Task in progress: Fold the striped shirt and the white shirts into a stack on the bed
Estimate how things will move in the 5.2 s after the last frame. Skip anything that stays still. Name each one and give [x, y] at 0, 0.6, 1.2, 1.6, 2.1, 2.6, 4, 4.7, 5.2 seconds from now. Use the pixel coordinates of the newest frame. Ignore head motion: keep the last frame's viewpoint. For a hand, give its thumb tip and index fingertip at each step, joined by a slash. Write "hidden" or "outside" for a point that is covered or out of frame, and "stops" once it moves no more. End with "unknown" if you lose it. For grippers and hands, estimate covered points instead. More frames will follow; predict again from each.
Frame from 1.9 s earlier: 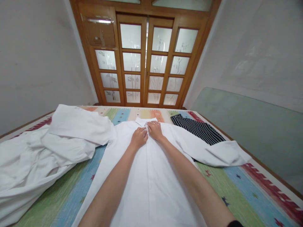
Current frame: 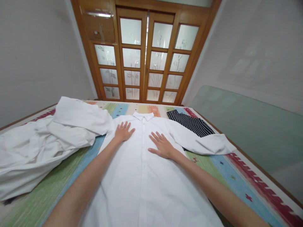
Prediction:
white button-up shirt: [143, 158] [143, 163] stops
left hand: [134, 129]/[131, 124] [128, 151]/[129, 140] [113, 204]/[127, 168] outside/[127, 216] [136, 139]/[139, 140] [142, 134]/[145, 134] [143, 134]/[144, 135] [145, 135]/[143, 133] [144, 135]/[139, 131]
right hand: [148, 150]/[149, 136] [170, 224]/[150, 189] [161, 194]/[154, 185] [141, 137]/[144, 136] [146, 134]/[145, 135] stops

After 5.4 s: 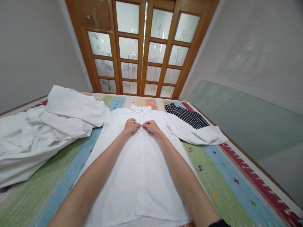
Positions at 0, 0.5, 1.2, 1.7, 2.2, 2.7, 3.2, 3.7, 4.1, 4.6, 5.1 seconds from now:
left hand: [141, 126]/[136, 122] [139, 127]/[137, 123] [139, 133]/[141, 132] [133, 138]/[139, 140] [140, 140]/[142, 141] [141, 140]/[138, 143] [140, 140]/[141, 141] [142, 140]/[141, 140] [144, 140]/[136, 135] [143, 139]/[141, 141] [141, 139]/[139, 142]
right hand: [142, 127]/[142, 127] [142, 126]/[144, 128] [143, 134]/[141, 134] [141, 139]/[142, 140] [145, 139]/[144, 141] stops

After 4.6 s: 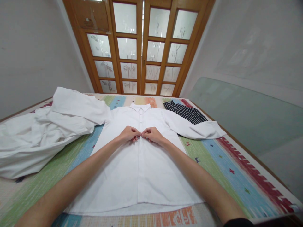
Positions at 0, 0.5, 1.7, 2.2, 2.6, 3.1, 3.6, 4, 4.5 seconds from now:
left hand: [142, 134]/[140, 137] [140, 135]/[139, 137] [132, 151]/[141, 154] [141, 153]/[143, 153] [140, 152]/[139, 155] [141, 152]/[140, 155] [141, 152]/[141, 153] [143, 152]/[139, 155] [141, 152]/[139, 155]
right hand: [142, 136]/[142, 136] [143, 136]/[143, 137] [139, 156]/[142, 154] [147, 155]/[145, 155] [146, 156]/[144, 155] [144, 152]/[145, 156] [141, 154]/[143, 155] [142, 154]/[143, 155] [144, 152]/[145, 155]

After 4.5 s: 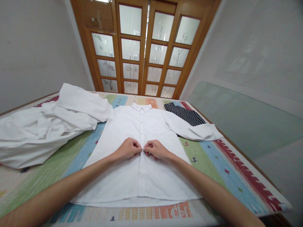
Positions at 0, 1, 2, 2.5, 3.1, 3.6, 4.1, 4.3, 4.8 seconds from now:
left hand: [142, 150]/[139, 153] [136, 166]/[141, 154] [140, 149]/[143, 143] [131, 149]/[135, 137] [119, 150]/[121, 136] [117, 146]/[118, 138] [114, 174]/[118, 146] [97, 182]/[103, 150] [65, 199]/[86, 154]
right hand: [144, 150]/[145, 153] [136, 204]/[140, 182] [136, 211]/[136, 202] [131, 207]/[135, 197] [122, 210]/[125, 204] [132, 182]/[133, 179] [162, 160]/[163, 144] [166, 159]/[168, 143] [178, 153]/[178, 145]

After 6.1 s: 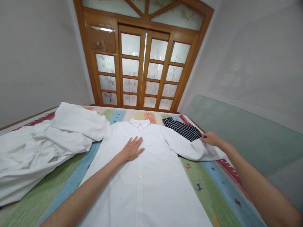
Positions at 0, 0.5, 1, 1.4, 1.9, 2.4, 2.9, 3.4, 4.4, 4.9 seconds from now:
left hand: [144, 149]/[144, 141] [144, 148]/[144, 140] [153, 136]/[148, 121] [130, 135]/[129, 131] [121, 142]/[129, 131] [121, 134]/[120, 137] [109, 132]/[111, 132] [110, 134]/[109, 136] [110, 136]/[115, 133] [113, 132]/[115, 131]
right hand: [201, 138]/[203, 142] [205, 110]/[203, 115] unknown

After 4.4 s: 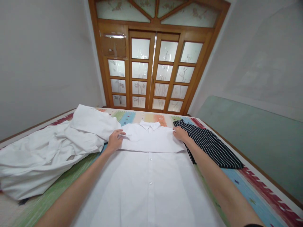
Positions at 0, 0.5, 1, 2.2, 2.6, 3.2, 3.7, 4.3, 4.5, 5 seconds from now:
left hand: [121, 138]/[125, 135] [123, 134]/[126, 132] [137, 139]/[137, 135] [86, 120]/[71, 116] [80, 120]/[76, 118] [149, 142]/[156, 131] [122, 142]/[127, 134] [117, 142]/[122, 139] [120, 141]/[122, 138] [117, 140]/[119, 135]
right hand: [175, 132]/[173, 131] [178, 131]/[177, 130] [158, 139]/[160, 134] [159, 141]/[159, 136] [158, 142]/[158, 137] [169, 131]/[164, 131] [150, 137]/[154, 132] [172, 138]/[175, 126] [170, 142]/[168, 130] [173, 138]/[170, 127]

